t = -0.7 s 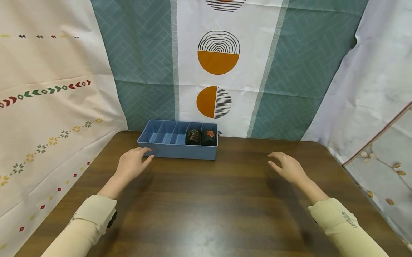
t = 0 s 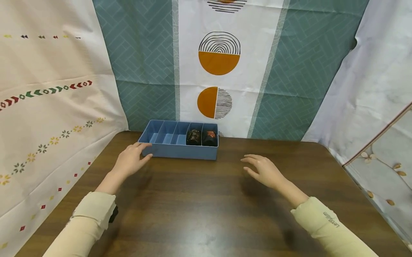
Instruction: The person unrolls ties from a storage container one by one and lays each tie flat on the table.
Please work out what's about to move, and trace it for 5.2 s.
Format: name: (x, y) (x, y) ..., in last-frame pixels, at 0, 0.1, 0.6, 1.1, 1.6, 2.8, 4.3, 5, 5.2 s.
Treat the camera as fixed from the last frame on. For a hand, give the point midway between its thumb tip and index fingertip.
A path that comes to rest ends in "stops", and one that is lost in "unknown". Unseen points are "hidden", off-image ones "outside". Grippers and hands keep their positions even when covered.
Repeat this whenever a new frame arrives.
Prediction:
left hand: (149, 151) (150, 151) (158, 142) (168, 138) (170, 133) (173, 136) stops
right hand: (240, 165) (237, 164) (221, 162) (213, 163) (206, 162) (196, 153) (187, 136) (187, 138) (188, 139)

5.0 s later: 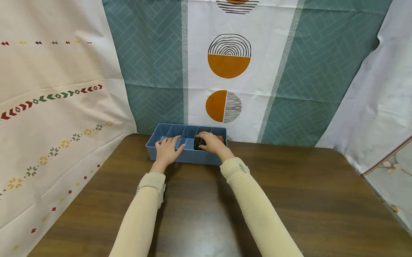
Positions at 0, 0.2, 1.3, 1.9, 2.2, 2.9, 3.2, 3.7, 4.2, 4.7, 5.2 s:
dark floral patterned tie: (200, 143) (201, 143) (200, 143) (201, 141) (201, 141) (202, 141) (204, 140) (205, 137) (208, 142) (215, 147) (221, 151)
right hand: (195, 142) (196, 143) (197, 145) (198, 144) (198, 143) (199, 141) (201, 139) (204, 135) (208, 139) (215, 145) (221, 150)

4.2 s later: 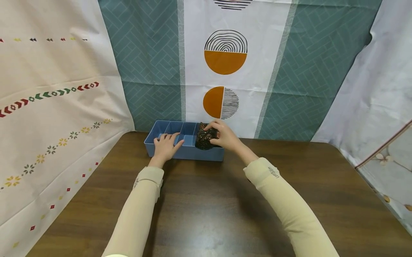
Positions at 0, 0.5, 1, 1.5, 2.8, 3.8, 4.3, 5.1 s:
dark floral patterned tie: (205, 138) (212, 143) (218, 147) (222, 154) (228, 168) (229, 176) stops
left hand: (180, 137) (179, 137) (179, 135) (180, 135) (222, 163) (224, 172) (224, 174) (221, 175)
right hand: (205, 135) (213, 141) (219, 146) (224, 152) (230, 167) (230, 176) stops

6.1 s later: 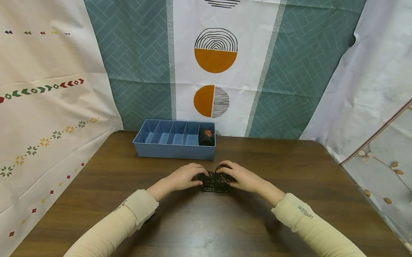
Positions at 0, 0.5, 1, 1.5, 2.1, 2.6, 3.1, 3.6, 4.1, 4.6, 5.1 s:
left hand: (204, 180) (200, 187) (202, 183) (209, 187) stops
right hand: (220, 179) (222, 177) (223, 180) (225, 181) (223, 181) (222, 181) (227, 181) stops

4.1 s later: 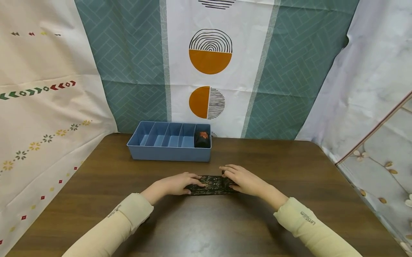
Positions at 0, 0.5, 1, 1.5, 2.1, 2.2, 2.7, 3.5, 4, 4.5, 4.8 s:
left hand: (195, 190) (187, 190) (191, 191) (206, 192) (205, 192) (205, 192) (204, 192) (201, 192) (199, 191) (195, 191) (194, 191)
right hand: (225, 184) (221, 184) (222, 184) (221, 183) (224, 184) (224, 185) (226, 185) (229, 185) (232, 188) stops

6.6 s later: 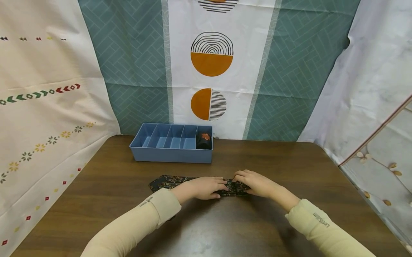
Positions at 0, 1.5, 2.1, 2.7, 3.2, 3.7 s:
left hand: (222, 194) (218, 196) (215, 196) (212, 195) (209, 195) (207, 195)

